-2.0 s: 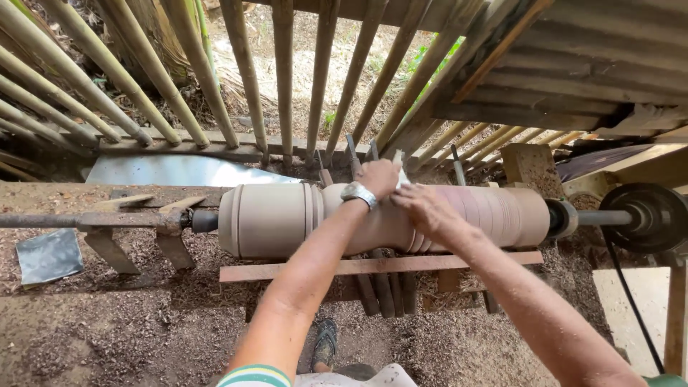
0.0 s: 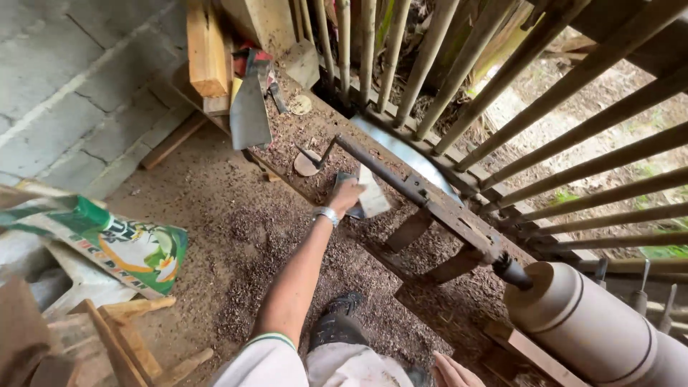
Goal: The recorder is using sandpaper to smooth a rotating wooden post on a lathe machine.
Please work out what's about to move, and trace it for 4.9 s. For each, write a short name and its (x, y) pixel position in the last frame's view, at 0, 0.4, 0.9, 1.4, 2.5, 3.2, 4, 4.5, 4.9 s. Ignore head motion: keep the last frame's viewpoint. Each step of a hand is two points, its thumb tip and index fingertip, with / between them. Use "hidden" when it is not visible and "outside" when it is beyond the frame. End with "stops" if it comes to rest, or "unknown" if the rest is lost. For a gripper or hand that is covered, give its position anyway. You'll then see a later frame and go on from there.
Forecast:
pale cream sandpaper piece: (372, 195) (381, 184) stops
blue-gray sandpaper square: (349, 200) (349, 200) (363, 242) (429, 327) (569, 255) (564, 255) (564, 252) (572, 258) (579, 262)
left hand: (364, 188)/(362, 191) (329, 206)/(341, 198) (329, 241)/(338, 241) (439, 298)/(449, 319) (578, 248)/(551, 252) (573, 251)/(546, 251) (570, 238)/(544, 250) (579, 252)/(560, 250) (586, 257)/(571, 255)
right hand: outside/(427, 370) (399, 342)/(401, 326) (406, 261)/(388, 250) (443, 369)/(438, 338) (590, 281)/(574, 279) (585, 284)/(559, 270) (594, 279)/(570, 263) (576, 281)/(566, 277) (579, 291)/(569, 284)

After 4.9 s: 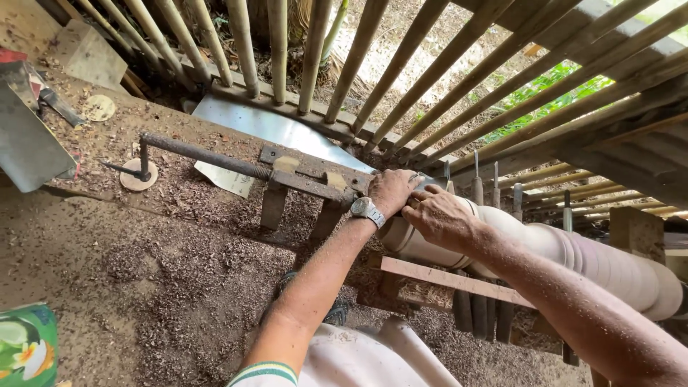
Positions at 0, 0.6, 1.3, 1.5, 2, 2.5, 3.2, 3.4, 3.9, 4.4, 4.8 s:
blue-gray sandpaper square: (420, 185) (404, 189) (437, 189) (438, 188) (443, 189) (453, 195) (467, 201) (469, 202) (472, 202) (458, 198) (446, 194)
left hand: (421, 179)/(414, 181) (404, 167)/(395, 181) (427, 177)/(418, 174) (433, 175)/(414, 172) (432, 178)/(413, 176) (446, 186)/(436, 182) (459, 191)/(448, 186) (463, 191)/(450, 187) (465, 195)/(456, 191) (444, 192)/(442, 186) (431, 190)/(433, 181)
right hand: (420, 215)/(412, 212) (427, 213)/(401, 201) (423, 209)/(440, 187) (424, 209)/(438, 188) (425, 208)/(440, 187) (433, 214)/(449, 193) (447, 218)/(463, 198) (450, 220)/(467, 200) (451, 220)/(469, 201) (434, 217)/(452, 195) (425, 215)/(443, 193)

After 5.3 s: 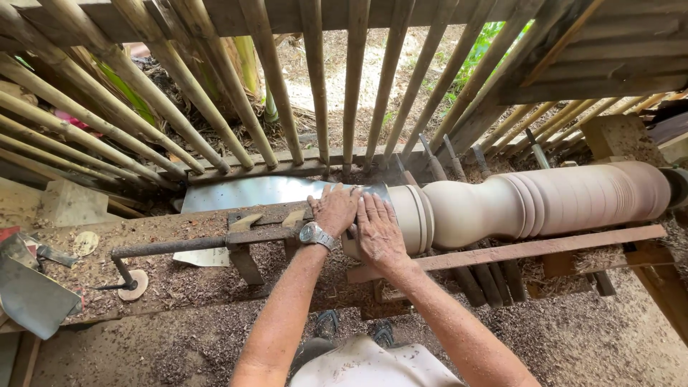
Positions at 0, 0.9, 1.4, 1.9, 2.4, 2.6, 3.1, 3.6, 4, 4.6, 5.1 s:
blue-gray sandpaper square: (370, 196) (386, 193) (400, 196) (414, 194) (474, 161) (466, 167) (449, 177) (457, 183) (451, 180) (455, 181) (457, 159)
left hand: (360, 189)/(355, 193) (374, 193)/(371, 190) (388, 191)/(382, 191) (402, 186)/(395, 187) (455, 135)/(462, 152) (453, 145)/(455, 162) (431, 180)/(424, 179) (442, 174)/(422, 180) (437, 172)/(420, 181) (442, 172)/(426, 179) (444, 137)/(444, 138)
right hand: (354, 225)/(363, 197) (368, 222)/(379, 195) (381, 223)/(393, 196) (394, 221)/(405, 193) (485, 200)/(458, 179) (470, 203)/(449, 182) (442, 225)/(430, 204) (445, 229)/(441, 217) (442, 224)/(438, 214) (445, 221)/(435, 205) (483, 177)/(474, 161)

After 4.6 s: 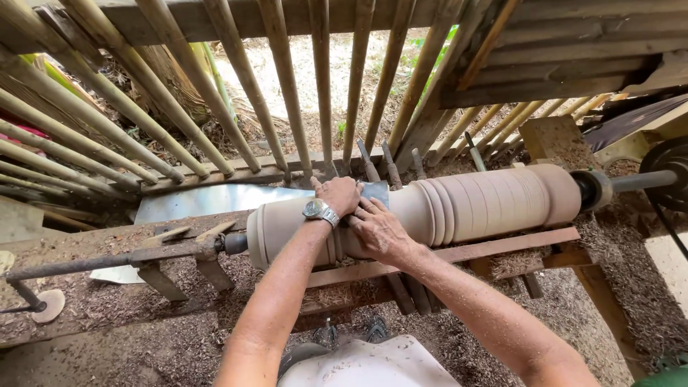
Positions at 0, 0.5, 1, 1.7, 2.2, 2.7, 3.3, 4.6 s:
blue-gray sandpaper square: (372, 196) (372, 175) (380, 200) (398, 200) (401, 197) (393, 202) (402, 198) (397, 180)
left hand: (362, 186)/(351, 192) (364, 152)/(366, 153) (366, 189)/(363, 190) (382, 191)/(378, 193) (386, 188)/(383, 191) (378, 187)/(373, 191) (388, 188)/(385, 193) (385, 168)/(382, 177)
right hand: (357, 236)/(348, 220) (387, 193)/(377, 178) (389, 226)/(376, 202) (403, 238)/(393, 199) (411, 222)/(397, 199) (411, 222)/(402, 197) (418, 221)/(411, 195) (399, 208)/(382, 202)

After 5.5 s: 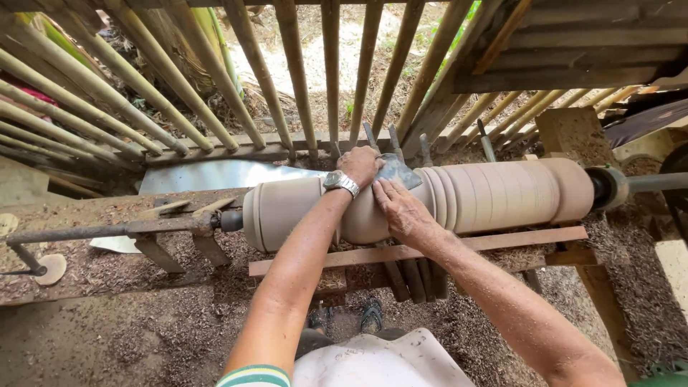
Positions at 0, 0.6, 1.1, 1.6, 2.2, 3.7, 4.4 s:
blue-gray sandpaper square: (396, 173) (380, 176) (430, 160) (447, 161) (459, 149) (469, 163) (463, 162)
left hand: (384, 162)/(378, 162) (361, 163)/(355, 165) (415, 159)/(404, 165) (430, 154)/(421, 160) (443, 135)/(441, 149) (445, 153)/(432, 161) (443, 152)/(427, 161)
right hand: (399, 212)/(378, 180) (388, 208)/(365, 180) (427, 206)/(417, 178) (436, 215)/(431, 183) (454, 181)/(436, 160) (455, 185)/(444, 161) (458, 185)/(444, 176)

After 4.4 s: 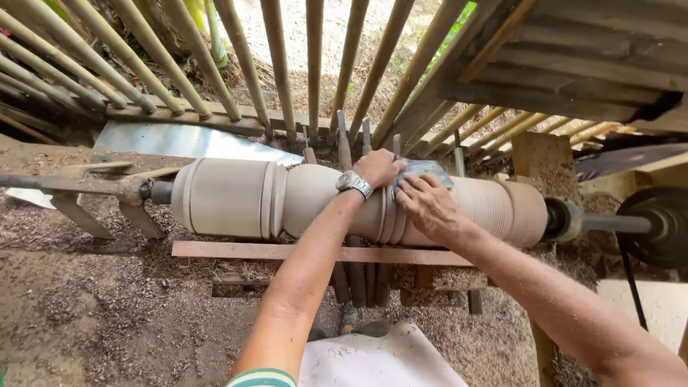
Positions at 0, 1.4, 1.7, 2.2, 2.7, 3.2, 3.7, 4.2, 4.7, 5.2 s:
blue-gray sandpaper square: (423, 175) (443, 180) (428, 170) (435, 184) (435, 183) (441, 189) (452, 197) (459, 195) (460, 204) (460, 209)
left hand: (406, 162)/(390, 168) (423, 168)/(407, 170) (417, 163)/(401, 169) (416, 169)/(402, 170) (429, 161)/(410, 168) (426, 169)/(410, 173) (442, 176)/(424, 179) (448, 180)/(427, 183) (451, 186)/(431, 184) (458, 193)/(455, 180)
right hand: (411, 199)/(400, 187) (426, 203)/(419, 178) (436, 190)/(417, 170) (426, 213)/(411, 180) (431, 211)/(419, 196) (415, 209)/(421, 182) (428, 215)/(441, 183) (438, 206)/(452, 184) (448, 205)/(467, 179) (439, 221)/(475, 186)

